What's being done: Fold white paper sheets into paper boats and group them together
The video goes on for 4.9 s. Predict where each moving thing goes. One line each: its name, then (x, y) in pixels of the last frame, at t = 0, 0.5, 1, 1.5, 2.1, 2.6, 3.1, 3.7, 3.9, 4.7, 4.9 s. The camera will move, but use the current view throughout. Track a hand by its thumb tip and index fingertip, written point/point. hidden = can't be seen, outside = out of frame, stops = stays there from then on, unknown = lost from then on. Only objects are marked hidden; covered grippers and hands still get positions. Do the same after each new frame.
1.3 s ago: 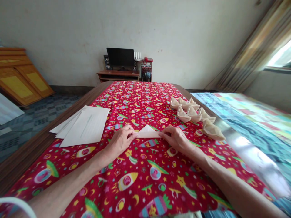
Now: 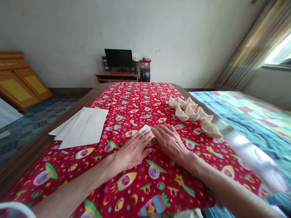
folded white paper: (146, 132) (146, 132) (145, 132) (145, 131) (145, 132) (144, 131) (139, 127) (144, 133) (145, 133) (145, 139) (146, 139)
left hand: (152, 150)/(156, 137) (139, 151)/(143, 138) (136, 137)/(142, 130) (140, 137)/(144, 133) (141, 134)/(144, 133) (141, 134)/(144, 133) (143, 130)/(139, 115) (139, 131)/(139, 114) (136, 130)/(143, 122) (138, 139)/(145, 134) (139, 143)/(143, 143)
right hand: (157, 137)/(152, 132) (161, 143)/(152, 139) (153, 140)/(154, 140) (150, 135)/(152, 137) (148, 136)/(150, 135) (148, 135)/(148, 135) (148, 131)/(147, 132) (152, 129)/(152, 130) (154, 130)/(152, 131) (151, 136)/(150, 137) (151, 136)/(151, 137)

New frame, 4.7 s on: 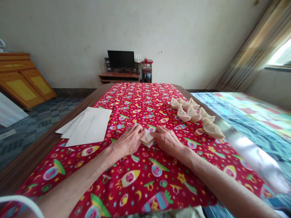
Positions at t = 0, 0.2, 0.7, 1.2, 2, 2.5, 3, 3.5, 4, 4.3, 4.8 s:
left hand: (140, 138)/(148, 134) (141, 142)/(146, 142) (143, 143)/(147, 139) (140, 146)/(147, 137) (141, 146)/(147, 137) (136, 146)/(141, 140) (143, 140)/(145, 140) (141, 137)/(143, 139) (139, 135)/(138, 139) (140, 134)/(137, 138) (145, 141)/(151, 136)
right hand: (154, 136)/(152, 137) (154, 136)/(153, 137) (153, 141)/(152, 140) (157, 136)/(154, 134) (157, 141)/(151, 136) (155, 144)/(150, 142) (155, 140)/(153, 142) (153, 143)/(151, 139) (153, 135)/(155, 136) stops

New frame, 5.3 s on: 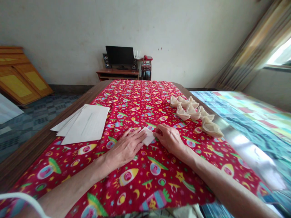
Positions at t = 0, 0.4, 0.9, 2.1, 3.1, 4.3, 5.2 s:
left hand: (142, 144)/(148, 134) (142, 144)/(149, 135) (142, 144)/(149, 136) (146, 128)/(142, 135) (143, 137)/(149, 131) (143, 142)/(144, 142) (141, 139)/(139, 142)
right hand: (156, 133)/(157, 134) (155, 133)/(157, 135) (154, 134)/(150, 130) (145, 139)/(145, 127) (151, 134)/(151, 134) (153, 145)/(151, 139) (150, 140)/(150, 142)

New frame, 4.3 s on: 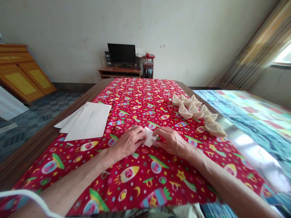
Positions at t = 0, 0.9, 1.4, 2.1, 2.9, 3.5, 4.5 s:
folded white paper: (148, 137) (146, 133) (146, 133) (147, 131) (146, 133) (146, 133) (145, 130)
left hand: (145, 140)/(146, 140) (142, 137)/(140, 140) (141, 133)/(138, 137) (147, 143)/(152, 134) (143, 146)/(148, 136) (137, 134)/(140, 134) (147, 133)/(144, 132)
right hand: (154, 143)/(152, 137) (151, 138)/(151, 141) (151, 132)/(155, 135) (149, 131)/(155, 134) (155, 144)/(147, 138) (157, 139)/(153, 141) (151, 134)/(151, 136)

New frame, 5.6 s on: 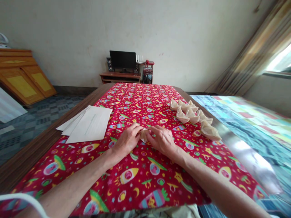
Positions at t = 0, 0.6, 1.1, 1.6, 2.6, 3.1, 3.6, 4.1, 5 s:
left hand: (141, 132)/(145, 130) (142, 133)/(147, 131) (142, 133)/(148, 131) (143, 137)/(147, 137) (141, 148)/(147, 143) (143, 143)/(145, 142) (143, 138)/(143, 140) (142, 137)/(140, 139) (145, 138)/(143, 139)
right hand: (148, 133)/(149, 131) (148, 133)/(149, 132) (149, 134)/(149, 133) (151, 140)/(150, 135) (152, 144)/(150, 142) (151, 142)/(150, 143) (152, 138)/(151, 140) stops

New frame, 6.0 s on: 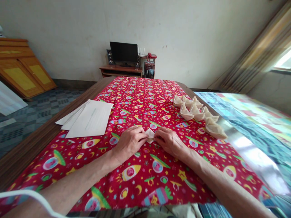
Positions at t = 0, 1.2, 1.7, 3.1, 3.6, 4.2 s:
left hand: (147, 138)/(148, 139) (143, 133)/(140, 135) (147, 134)/(144, 136) (143, 133)/(141, 136) (141, 134)/(138, 135) (147, 130)/(145, 132)
right hand: (155, 138)/(155, 140) (155, 135)/(157, 137) (152, 135)/(154, 138) (152, 134)/(153, 137) (152, 135)/(156, 136) (152, 134)/(153, 131)

